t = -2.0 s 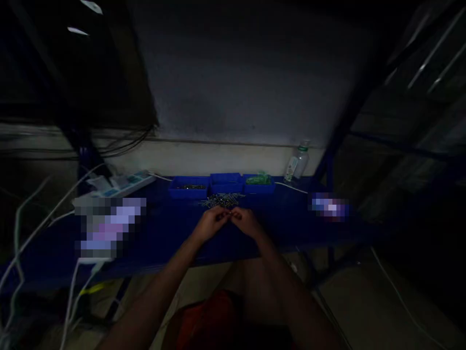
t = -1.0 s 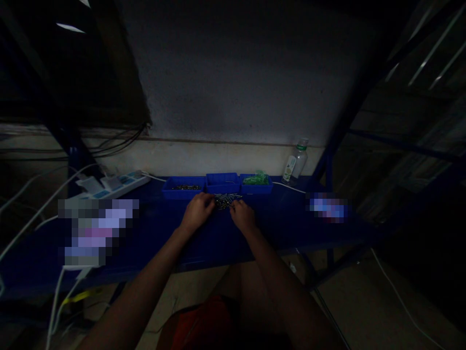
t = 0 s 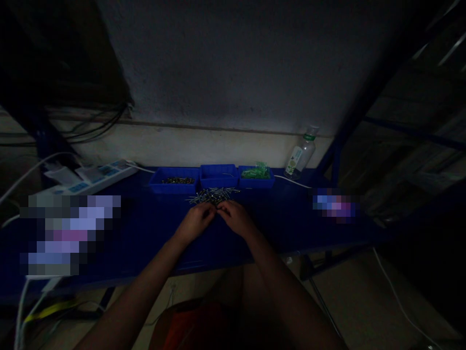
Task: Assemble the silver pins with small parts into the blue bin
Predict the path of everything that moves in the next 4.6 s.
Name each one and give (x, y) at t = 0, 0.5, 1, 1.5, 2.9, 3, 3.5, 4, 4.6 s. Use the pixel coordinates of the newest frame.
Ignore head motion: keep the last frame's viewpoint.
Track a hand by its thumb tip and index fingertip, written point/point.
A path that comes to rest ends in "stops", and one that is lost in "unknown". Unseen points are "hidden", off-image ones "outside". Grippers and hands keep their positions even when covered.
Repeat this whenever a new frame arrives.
left hand: (216, 212)/(218, 214) (215, 211)/(216, 212) (214, 211)/(215, 212) (215, 215)/(216, 216) (215, 212)/(217, 213) (215, 212)/(217, 213) (216, 212)/(218, 214) (189, 184)/(188, 178) (216, 214)/(218, 216)
right hand: (220, 211)/(218, 209) (220, 212)/(219, 208) (217, 210)/(218, 212) (221, 213)/(218, 210) (220, 213)/(217, 210) (220, 216)/(217, 213) (224, 206)/(220, 203) (234, 204)/(229, 201) (222, 214)/(218, 210)

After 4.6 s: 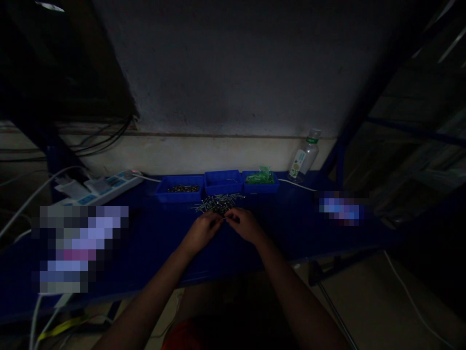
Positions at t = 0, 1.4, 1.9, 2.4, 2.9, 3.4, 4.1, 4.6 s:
left hand: (223, 221)/(225, 223) (223, 221)/(226, 225) (222, 223)/(224, 224) (220, 225)/(224, 224) (198, 200)/(199, 200) (213, 210)/(214, 205) (225, 225)/(225, 224) (222, 222)/(224, 223)
right hand: (229, 220)/(225, 217) (223, 222)/(225, 220) (225, 225)/(224, 225) (226, 221)/(224, 218) (234, 213)/(233, 207) (233, 211)/(232, 208) (227, 220)/(226, 219) (226, 221)/(224, 220)

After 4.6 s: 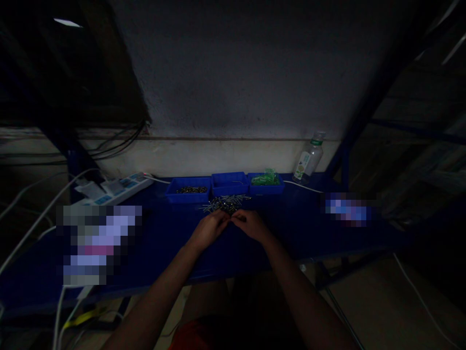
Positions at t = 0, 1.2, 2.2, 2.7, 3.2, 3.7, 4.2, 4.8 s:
left hand: (230, 221)/(231, 222) (229, 218)/(231, 221) (201, 193)/(200, 193) (229, 219)/(231, 216) (230, 222)/(233, 222) (228, 221)/(231, 222) stops
right hand: (234, 220)/(232, 220) (233, 218)/(233, 216) (243, 211)/(241, 206) (240, 211)/(239, 209) (234, 223)/(232, 220) stops

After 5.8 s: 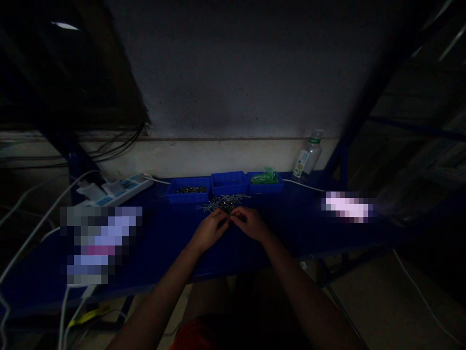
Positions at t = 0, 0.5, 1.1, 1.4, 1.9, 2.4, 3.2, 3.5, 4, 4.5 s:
left hand: (229, 222)/(231, 222) (222, 212)/(223, 213) (224, 211)/(225, 207) (225, 217)/(228, 214) (228, 219)/(230, 219) stops
right hand: (233, 218)/(231, 216) (240, 209)/(238, 208) (234, 215)/(230, 207) (233, 216)/(229, 211) (232, 217)/(229, 215) (233, 216)/(230, 215) (233, 217)/(230, 215) (233, 217)/(231, 215) (232, 222)/(232, 222) (233, 219)/(230, 213)

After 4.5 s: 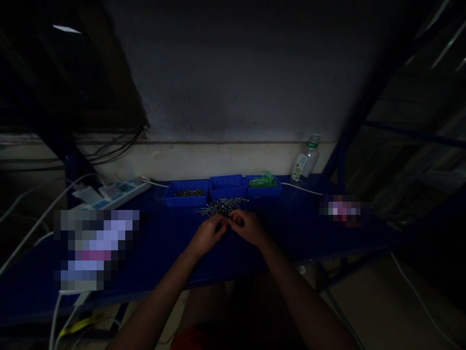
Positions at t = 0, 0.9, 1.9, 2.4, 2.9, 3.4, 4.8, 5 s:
left hand: (227, 224)/(229, 226) (220, 216)/(222, 208) (226, 224)/(229, 224) (226, 224)/(229, 223) (226, 223)/(229, 222) (228, 223)/(230, 224) stops

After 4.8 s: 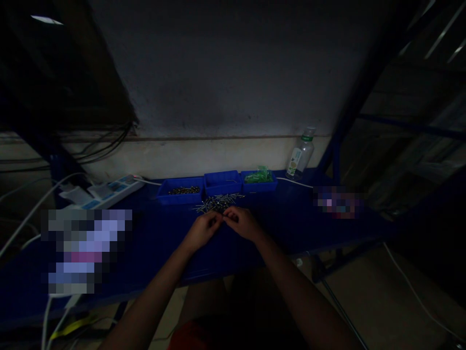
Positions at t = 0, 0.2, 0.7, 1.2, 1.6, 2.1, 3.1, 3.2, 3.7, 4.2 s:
left hand: (222, 220)/(224, 222) (222, 222)/(224, 223) (219, 220)/(222, 221) (220, 222)/(221, 223) (221, 225)/(223, 226) (204, 203)/(202, 203) (218, 221)/(221, 219) (218, 221)/(221, 218) (219, 221)/(223, 222) (222, 223)/(222, 225)
right hand: (226, 219)/(224, 215) (225, 220)/(223, 217) (225, 221)/(225, 220) (226, 219)/(226, 219) (224, 221)/(225, 219) (235, 209)/(234, 206) (226, 216)/(228, 214) (227, 216)/(228, 214) (227, 222)/(223, 219) (225, 223)/(223, 221)

